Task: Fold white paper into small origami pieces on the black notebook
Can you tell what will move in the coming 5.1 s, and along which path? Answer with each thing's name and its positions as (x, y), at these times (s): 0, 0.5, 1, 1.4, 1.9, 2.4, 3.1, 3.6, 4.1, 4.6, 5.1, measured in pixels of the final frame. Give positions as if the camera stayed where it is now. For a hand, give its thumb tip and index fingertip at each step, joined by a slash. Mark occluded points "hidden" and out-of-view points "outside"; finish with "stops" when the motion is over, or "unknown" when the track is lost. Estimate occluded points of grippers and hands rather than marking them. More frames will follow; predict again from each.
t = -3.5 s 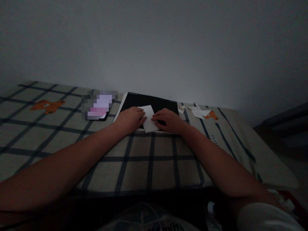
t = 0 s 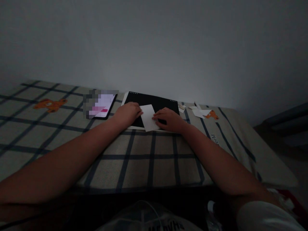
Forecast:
left hand: (142, 112)/(139, 113) (142, 113)/(140, 112) (144, 123)/(140, 115) (142, 115)/(139, 115) (143, 112)/(139, 112) (142, 111)/(139, 110) (145, 119)/(139, 111) (150, 127)/(139, 112) (148, 121)/(149, 120) stops
right hand: (156, 123)/(152, 120) (156, 123)/(152, 120) (156, 123)/(152, 120) (157, 123)/(152, 120) (156, 123)/(152, 121) (156, 123)/(152, 120) (156, 123)/(152, 120) (157, 123)/(152, 120) (157, 123)/(152, 120) (156, 131)/(154, 124) (157, 122)/(157, 124)

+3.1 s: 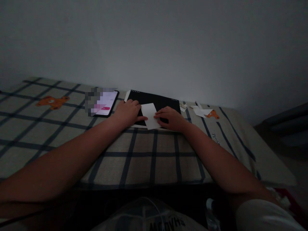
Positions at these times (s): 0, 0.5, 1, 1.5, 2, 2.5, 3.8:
white folded paper: (151, 116) (150, 116) (152, 116) (152, 115) (152, 111) (154, 109) (155, 116)
left hand: (147, 118)/(140, 109) (152, 125)/(141, 111) (150, 119)/(151, 119) (150, 120)/(151, 120) (151, 121)/(151, 120) (148, 116)/(150, 116) (151, 121)/(153, 119)
right hand: (158, 121)/(154, 119) (158, 121)/(154, 119) (158, 121)/(154, 118) (157, 129)/(156, 122) (159, 121)/(159, 122) (160, 119)/(159, 118) (161, 118)/(157, 117)

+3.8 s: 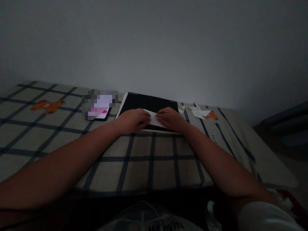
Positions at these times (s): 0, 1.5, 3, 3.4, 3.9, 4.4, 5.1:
left hand: (149, 123)/(151, 121) (149, 125)/(151, 114) (149, 122)/(150, 112) (149, 124)/(151, 112) (150, 123)/(150, 111) (147, 113)/(148, 107) (148, 117)/(150, 115)
right hand: (159, 120)/(155, 119) (156, 123)/(153, 122) (160, 129)/(162, 129) (157, 129)/(162, 130) (153, 129)/(153, 125) (154, 127)/(152, 126) (158, 116)/(161, 119)

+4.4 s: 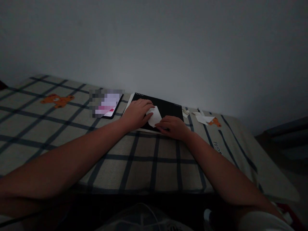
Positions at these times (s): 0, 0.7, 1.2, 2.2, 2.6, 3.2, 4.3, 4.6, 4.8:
left hand: (152, 114)/(154, 108) (154, 118)/(155, 117) (152, 119)/(152, 119) (152, 123)/(155, 118) (153, 122)/(154, 122) (152, 119)/(151, 120) (154, 119)/(154, 114) stops
right hand: (158, 128)/(156, 128) (163, 118)/(165, 121) (157, 134)/(159, 125) (166, 125)/(164, 124) (164, 124)/(164, 124) (164, 121)/(167, 123) (158, 124)/(159, 126) (161, 124)/(158, 124) (161, 126)/(158, 126)

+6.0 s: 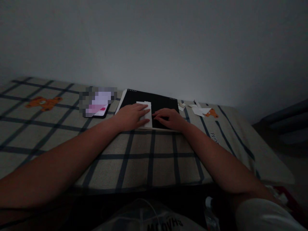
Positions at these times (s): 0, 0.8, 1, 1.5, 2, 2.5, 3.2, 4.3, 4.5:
right hand: (157, 119)/(154, 121) (157, 119)/(153, 119) (157, 118)/(153, 119) (156, 118)/(153, 119) (156, 118)/(153, 119) (157, 118)/(153, 119) (153, 120)/(148, 118) (153, 113)/(148, 108) (150, 116)/(148, 108)

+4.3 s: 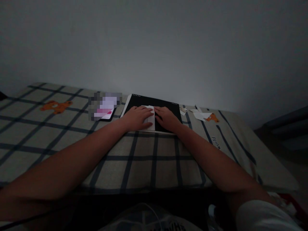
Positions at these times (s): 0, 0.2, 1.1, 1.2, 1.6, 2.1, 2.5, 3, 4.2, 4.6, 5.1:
right hand: (156, 117)/(151, 112) (153, 120)/(151, 112) (154, 122)/(151, 114) (154, 122)/(151, 114) (154, 124)/(151, 114) (154, 124)/(151, 115) (155, 122)/(153, 123) (154, 124)/(151, 112) (154, 126)/(151, 115) (154, 126)/(152, 117) (155, 125)/(152, 117)

